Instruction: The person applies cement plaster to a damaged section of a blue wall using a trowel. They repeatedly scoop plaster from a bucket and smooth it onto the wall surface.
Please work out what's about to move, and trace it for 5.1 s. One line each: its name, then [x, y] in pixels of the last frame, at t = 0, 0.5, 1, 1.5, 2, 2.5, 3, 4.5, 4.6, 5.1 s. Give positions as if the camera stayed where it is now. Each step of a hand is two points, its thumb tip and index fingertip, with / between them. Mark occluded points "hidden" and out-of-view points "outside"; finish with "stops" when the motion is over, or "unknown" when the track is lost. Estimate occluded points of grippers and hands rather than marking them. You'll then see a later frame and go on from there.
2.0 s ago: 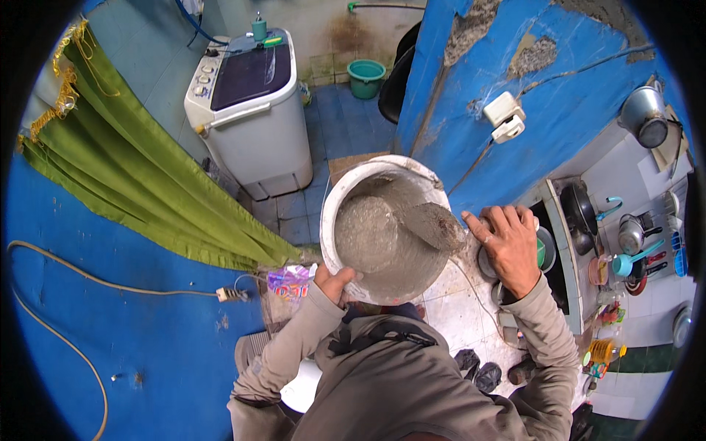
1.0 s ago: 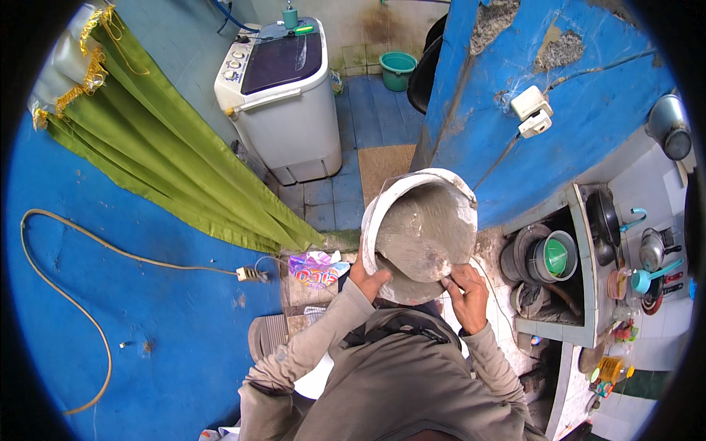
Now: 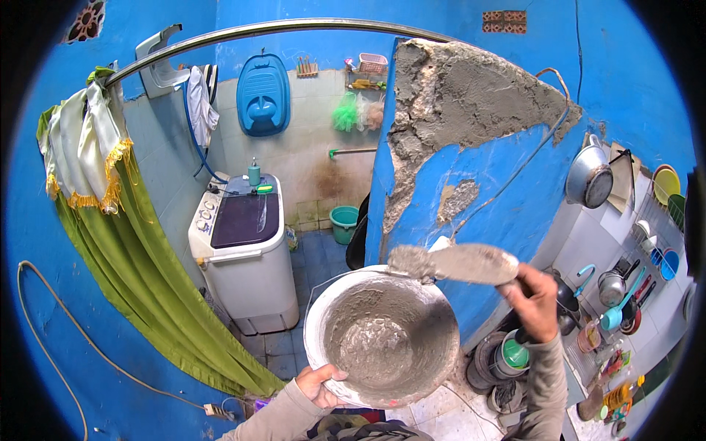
white plaster bucket: [382, 336] [388, 329] [397, 328] [389, 330] [385, 335] [382, 336] [385, 340] [378, 353] stops
trowel with wooden handle: [474, 265] [480, 92] [480, 89] [473, 73] [484, 93] [484, 89] [444, 208] [391, 368] stops
left hand: [341, 376]/[350, 361] [347, 369]/[356, 352] [362, 364]/[374, 353] [360, 365]/[368, 352] [355, 369]/[362, 356] [353, 369]/[361, 356] [356, 374]/[363, 361] [349, 389]/[354, 374] stops
right hand: [504, 290]/[504, 275] [522, 128]/[519, 133] [531, 109]/[535, 120] [521, 96]/[523, 98] [527, 119]/[528, 121] [527, 119]/[527, 120] [498, 218]/[500, 210] [442, 59]/[445, 51] [441, 57]/[444, 49] [500, 296]/[496, 288]

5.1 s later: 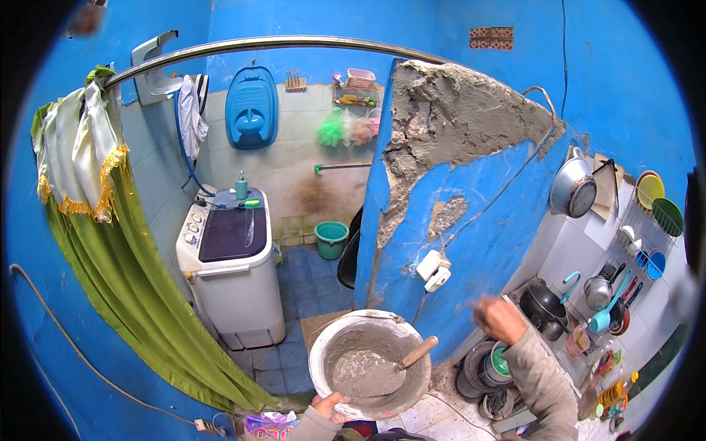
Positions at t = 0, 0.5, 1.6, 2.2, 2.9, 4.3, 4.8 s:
white plaster bucket: [370, 364] [378, 366] [359, 359] [353, 359] [355, 358] stops
trowel with wooden handle: [383, 378] [388, 375] [457, 130] [440, 125] [463, 122] [462, 60] [451, 127]
left hand: [341, 399]/[344, 385] [353, 401]/[354, 387] [335, 397]/[336, 380] [327, 394]/[331, 387] stops
right hand: [482, 302]/[478, 294] [419, 370]/[423, 358] [484, 175]/[486, 163] [463, 171]/[470, 157] [489, 163]/[490, 151] [519, 51]/[515, 41] [486, 161]/[489, 150]

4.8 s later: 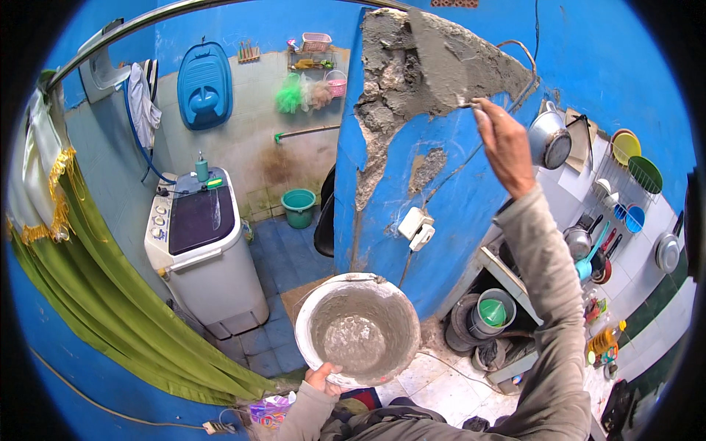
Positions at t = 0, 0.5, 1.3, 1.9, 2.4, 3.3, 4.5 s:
white plaster bucket: [357, 330] [347, 336] [343, 338] [346, 335] [353, 337] [349, 344] [323, 347]
trowel with wooden handle: [443, 75] [441, 74] [432, 91] [403, 137] [412, 241] [385, 332] [390, 370]
left hand: [334, 368]/[336, 355] [325, 376]/[326, 359] [321, 377]/[322, 361] [323, 374]/[325, 360] [334, 376]/[332, 362] [335, 385]/[327, 370] [308, 388]/[307, 375]
right hand: [479, 111]/[481, 100] [460, 112]/[462, 105] [446, 132]/[439, 133] [428, 184]/[430, 169] [447, 280]/[450, 265] [423, 340]/[419, 329] [425, 369]/[427, 386]

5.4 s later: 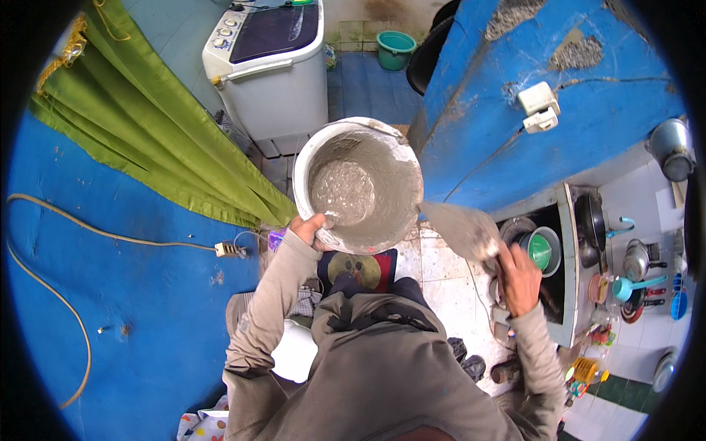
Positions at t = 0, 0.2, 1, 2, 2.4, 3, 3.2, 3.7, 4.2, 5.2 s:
white plaster bucket: [357, 185] [372, 199] [388, 210] [394, 213] [393, 209] [390, 206] [389, 202] [392, 203] [387, 207] [388, 197]
trowel with wooden handle: [467, 233] [439, 234] [409, 237] [397, 237] [401, 201] [390, 225] [396, 188] [399, 184] [388, 213] [404, 178]
left hand: [325, 220]/[329, 210] [336, 222]/[338, 209] [348, 232]/[354, 227] [356, 238]/[359, 226] [355, 239]/[356, 232] [358, 241]/[355, 227] [356, 240]/[354, 225] [358, 239]/[356, 221] [355, 240]/[353, 222] [357, 235]/[352, 212]
right hand: [500, 262]/[501, 246] [484, 257]/[475, 235] [445, 252]/[443, 234] [436, 251]/[429, 236] [436, 234]/[433, 213] [430, 245]/[427, 229] [430, 228]/[428, 210] [424, 225]/[426, 213] [421, 233]/[417, 212] [425, 224]/[427, 206]

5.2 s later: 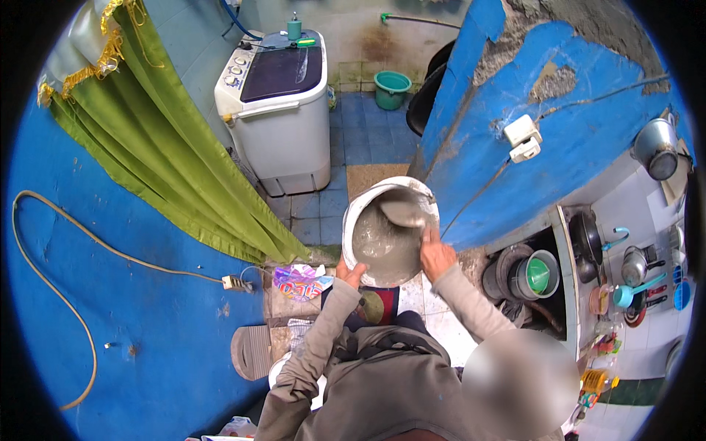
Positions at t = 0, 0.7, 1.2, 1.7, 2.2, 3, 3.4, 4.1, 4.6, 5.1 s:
white plaster bucket: [390, 232] [388, 232] [388, 228] [386, 226] [386, 222] [384, 222] [381, 219] [398, 229] [385, 226] [392, 229]
trowel with wooden handle: [405, 213] [404, 225] [392, 234] [401, 214] [385, 225] [399, 204] [407, 226] [388, 250] [421, 238] [435, 233]
left hand: [364, 267]/[357, 247] [365, 269]/[353, 245] [362, 266]/[355, 247] [360, 265]/[353, 251] [357, 260]/[355, 245] [355, 260]/[351, 243] [353, 259]/[346, 238] [367, 266]/[354, 232] [361, 262]/[354, 249] [367, 263]/[361, 248]
right hand: [426, 254]/[427, 237] [418, 258]/[421, 260] [412, 261]/[418, 255] [399, 239]/[405, 243] [386, 260]/[386, 249] [415, 234]/[418, 224] [450, 237]/[440, 224] [414, 269]/[412, 256] [438, 268]/[439, 260] [449, 266]/[453, 255]

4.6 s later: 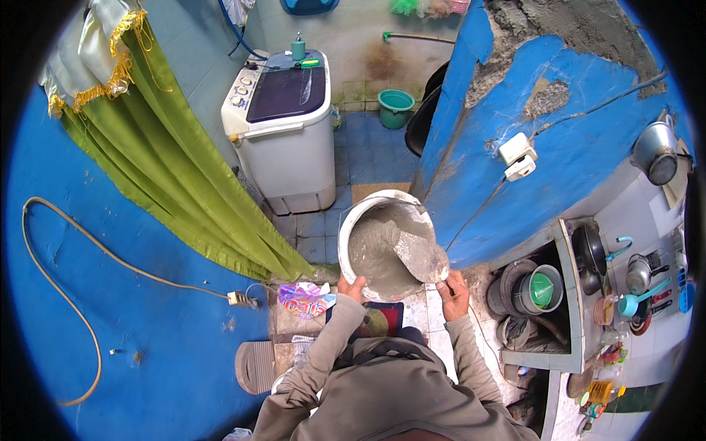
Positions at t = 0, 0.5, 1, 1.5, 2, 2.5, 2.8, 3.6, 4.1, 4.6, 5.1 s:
white plaster bucket: [387, 245] [394, 247] [396, 244] [396, 249] [391, 254] [394, 254] [394, 256] [396, 259] [393, 259] stops
trowel with wooden handle: [421, 256] [435, 251] [483, 229] [581, 128] [559, 61] [582, 65] [573, 41] [585, 44] [592, 49] [590, 25] [574, 54]
left hand: [363, 279]/[357, 267] [369, 281]/[364, 266] [368, 277]/[366, 260] [367, 283]/[367, 265] [364, 282]/[362, 265] [367, 283]/[364, 266] [367, 288]/[367, 270] [366, 287]/[368, 271] [364, 287]/[364, 271] [370, 296]/[369, 278] [363, 289]/[364, 276]
right hand: [438, 285]/[440, 277] [449, 283]/[453, 272] [497, 265]/[501, 255] [595, 190]/[591, 176] [591, 98]/[585, 112] [614, 118]/[616, 119] [616, 94]/[627, 96] [626, 81]/[628, 80] [631, 92]/[634, 89] [636, 62]/[640, 60] [598, 102]/[596, 100]

